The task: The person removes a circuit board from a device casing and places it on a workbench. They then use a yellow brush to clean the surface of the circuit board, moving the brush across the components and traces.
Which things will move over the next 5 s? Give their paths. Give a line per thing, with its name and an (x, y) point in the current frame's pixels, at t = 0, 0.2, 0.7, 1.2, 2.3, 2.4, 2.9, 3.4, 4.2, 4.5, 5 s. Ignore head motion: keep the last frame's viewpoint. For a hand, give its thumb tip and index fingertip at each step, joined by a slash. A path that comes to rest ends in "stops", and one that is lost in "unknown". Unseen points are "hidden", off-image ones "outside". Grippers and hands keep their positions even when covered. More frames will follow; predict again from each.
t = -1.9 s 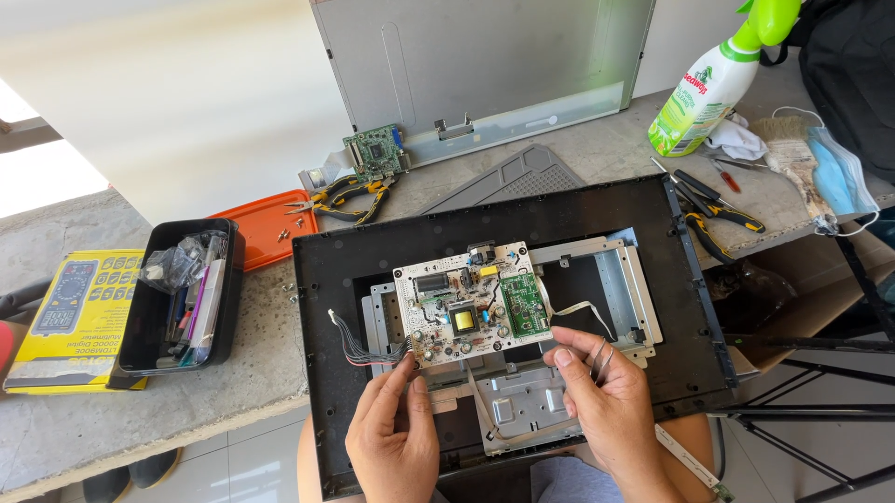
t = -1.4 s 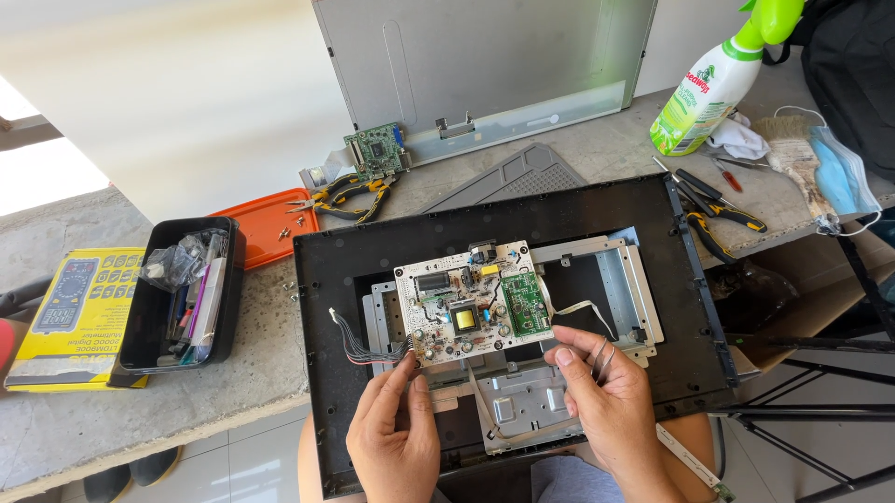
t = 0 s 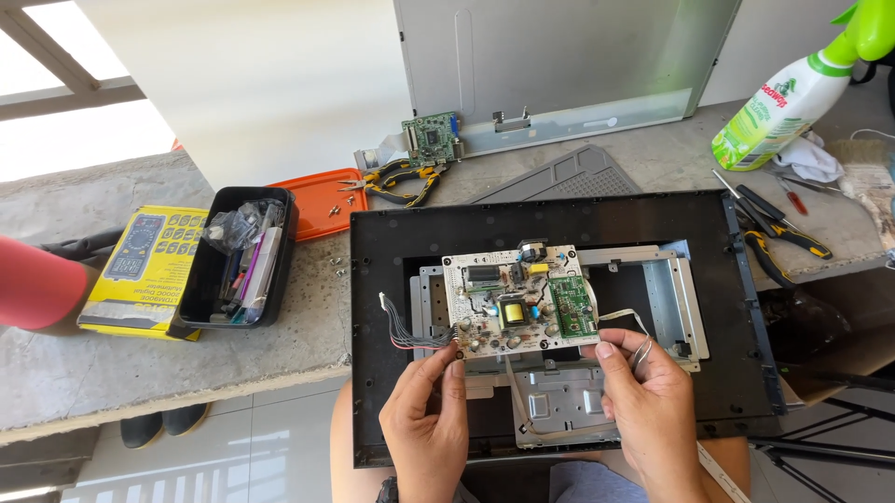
power supply circuit board: (520, 300) (520, 303) (529, 314) (540, 312) (567, 368) (563, 367) (596, 353) (617, 351) (625, 356) (627, 354) (617, 353)
small bent metal wire clip: (642, 354) (641, 352) (659, 340) (666, 339) (675, 337) (675, 338) (776, 346) (830, 380) (807, 365) (784, 352) (791, 360)
left hand: (457, 367)/(456, 347) (465, 372)/(459, 360) (480, 393)/(483, 398) (493, 391)/(447, 360) (616, 472)/(490, 391) (612, 467)/(485, 389) (607, 471)/(470, 365) (601, 464)/(479, 354) (625, 461)/(497, 358) (614, 453)/(514, 375) (620, 457)/(493, 365)
right hand: (604, 349)/(596, 337) (603, 349)/(598, 338) (624, 341)/(620, 334) (630, 343)/(628, 334) (643, 335)/(637, 326) (641, 334)/(637, 324) (721, 333)/(711, 322) (763, 355)/(753, 341) (751, 343)/(748, 329) (736, 333)/(741, 319) (739, 338)/(739, 329)

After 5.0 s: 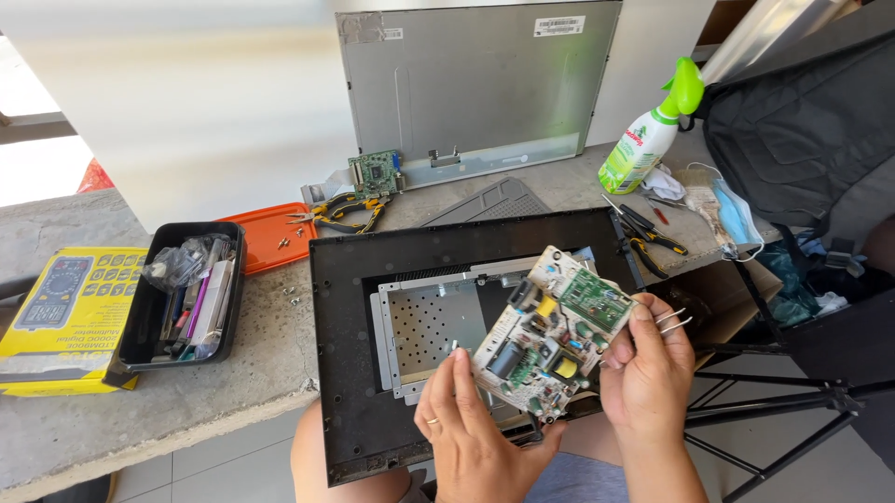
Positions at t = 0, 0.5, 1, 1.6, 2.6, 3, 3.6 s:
power supply circuit board: (555, 333) (534, 332) (497, 340) (382, 335) (319, 353) (273, 350) (366, 333)
black monitor casing with metal frame: (485, 337) (485, 337) (485, 337) (485, 337) (493, 329) (481, 326) (532, 336)
small bent metal wire clip: (673, 320) (659, 315) hidden hidden (677, 323) (657, 305) hidden
left hand: (568, 415)/(460, 354) (551, 409)/(445, 348) (546, 413)/(425, 346) (436, 420)/(349, 331) (367, 424)/(311, 360) (348, 443)/(286, 361) (401, 414)/(346, 342)
right hand: (638, 310)/(636, 303) (621, 304)/(617, 300) (572, 316)/(563, 312) (620, 304)/(595, 305) (663, 313)/(650, 315) (632, 299)/(654, 320) (677, 335)/(671, 331)

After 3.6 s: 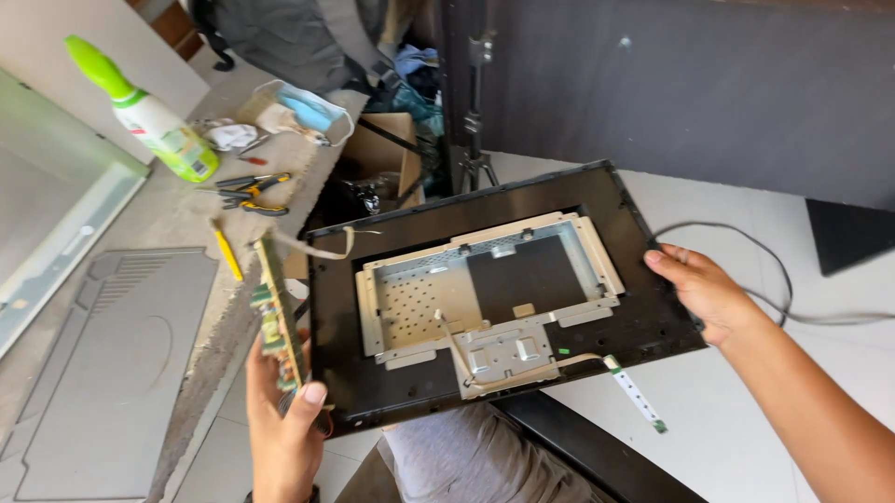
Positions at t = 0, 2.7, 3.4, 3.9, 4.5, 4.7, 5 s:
power supply circuit board: (278, 316) (425, 339) (344, 277) (355, 193) (369, 225) (374, 213) (367, 213)
black monitor casing with metal frame: (492, 293) (748, 303) hidden hidden hidden hidden hidden
small bent metal wire clip: hidden (659, 363) (450, 209) hidden hidden hidden hidden
left hand: (316, 386)/(273, 331) (463, 404)/(452, 358) (324, 363)/(376, 307) (321, 229)/(358, 234) (286, 206)/(364, 255) (290, 206)/(361, 222) (289, 215)/(340, 232)
right hand: (648, 256)/(644, 255) (631, 360)/(639, 362) (461, 221)/(454, 197) (420, 141)/(410, 144) (435, 195)/(426, 195) (436, 204)/(428, 190) (432, 199)/(420, 190)

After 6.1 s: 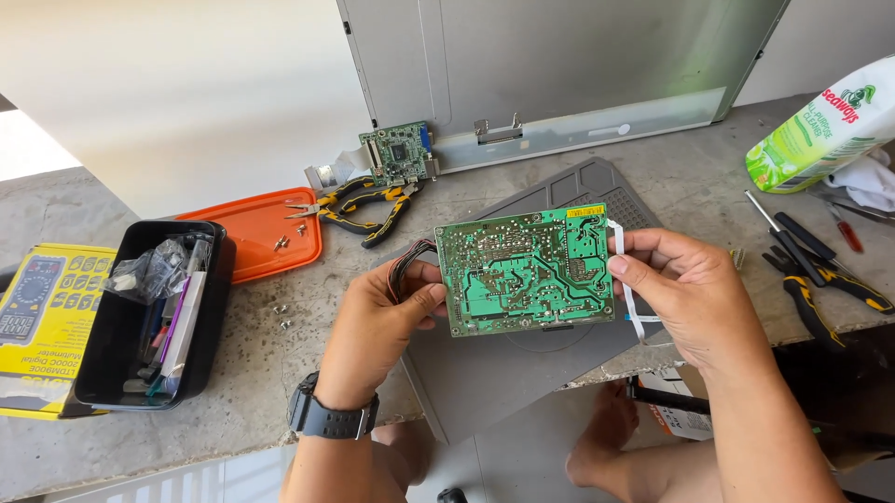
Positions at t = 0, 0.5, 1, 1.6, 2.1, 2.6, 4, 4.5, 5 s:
power supply circuit board: (526, 270) (531, 272) (540, 271) (553, 274) (554, 275) (550, 275) (532, 266) stops
left hand: (443, 288)/(442, 282) (444, 289)/(448, 284) (450, 291)/(451, 289) (458, 295)/(459, 295) (459, 296)/(459, 298) (456, 297)/(456, 297) (447, 287)/(449, 284) stops
right hand: (612, 263)/(608, 246) (622, 259)/(618, 246) (638, 259)/(636, 242) (651, 257)/(646, 235) (651, 252)/(646, 230) (647, 253)/(641, 231) (630, 252)/(629, 241) stops

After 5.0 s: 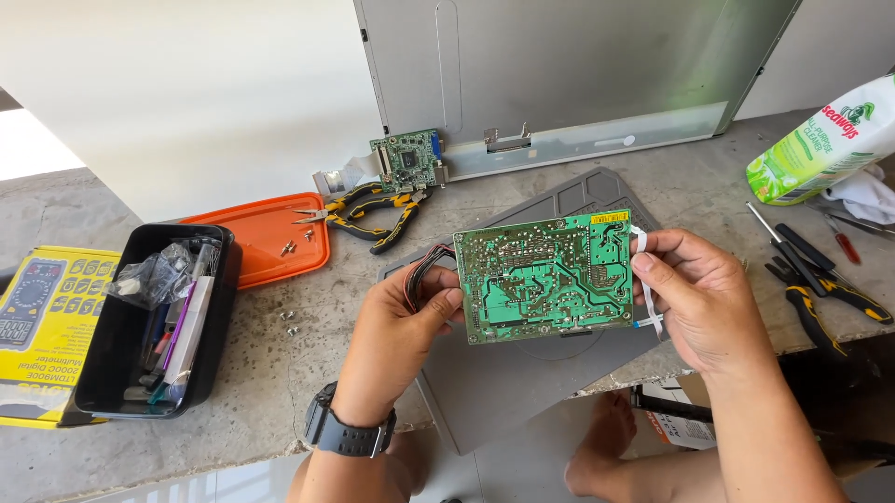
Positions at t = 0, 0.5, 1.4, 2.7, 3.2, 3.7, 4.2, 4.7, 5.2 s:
power supply circuit board: (544, 277) (546, 280) (545, 285) (533, 297) stops
small bent metal wire clip: hidden hidden hidden hidden hidden (816, 208) (810, 200) (790, 200) (806, 212)
left hand: (458, 292)/(459, 290) (457, 294)/(458, 294) (454, 295)/(457, 291) (453, 295)/(456, 305) (422, 269)/(408, 254) (452, 271)/(440, 256) (450, 265)/(437, 229) (452, 274)/(435, 240) (456, 275)/(422, 215)
right hand: (638, 261)/(635, 248) (638, 262)/(633, 249) (632, 262)/(624, 256) (603, 280)/(598, 254) (625, 252)/(620, 249) (803, 200)/(838, 181) (811, 203)/(836, 174) (799, 205)/(792, 194) (847, 202)/(864, 180)

